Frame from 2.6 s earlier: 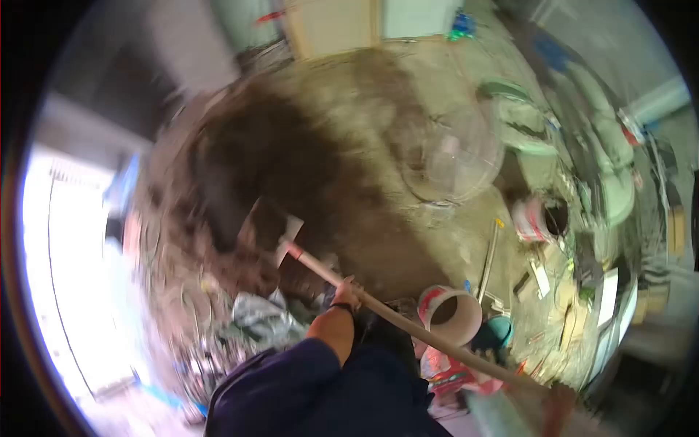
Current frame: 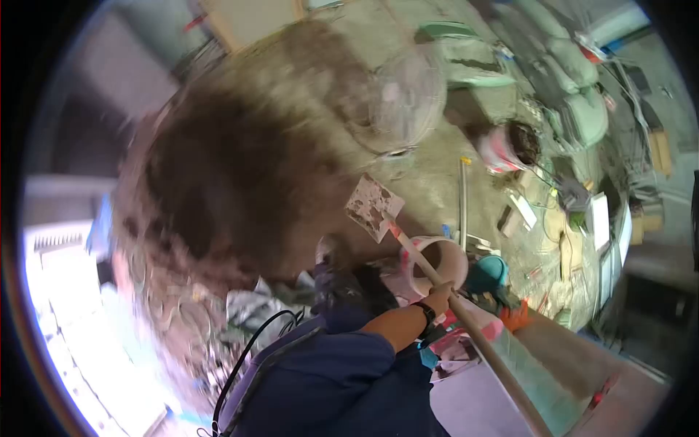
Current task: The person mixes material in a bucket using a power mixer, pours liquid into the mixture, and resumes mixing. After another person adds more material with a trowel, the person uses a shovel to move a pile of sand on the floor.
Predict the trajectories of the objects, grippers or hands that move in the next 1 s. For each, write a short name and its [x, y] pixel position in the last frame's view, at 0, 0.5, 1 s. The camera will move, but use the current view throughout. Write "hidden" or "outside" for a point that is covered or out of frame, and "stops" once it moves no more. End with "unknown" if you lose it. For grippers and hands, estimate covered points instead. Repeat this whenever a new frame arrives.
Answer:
long-handled shovel: hidden [310, 250] [369, 289]

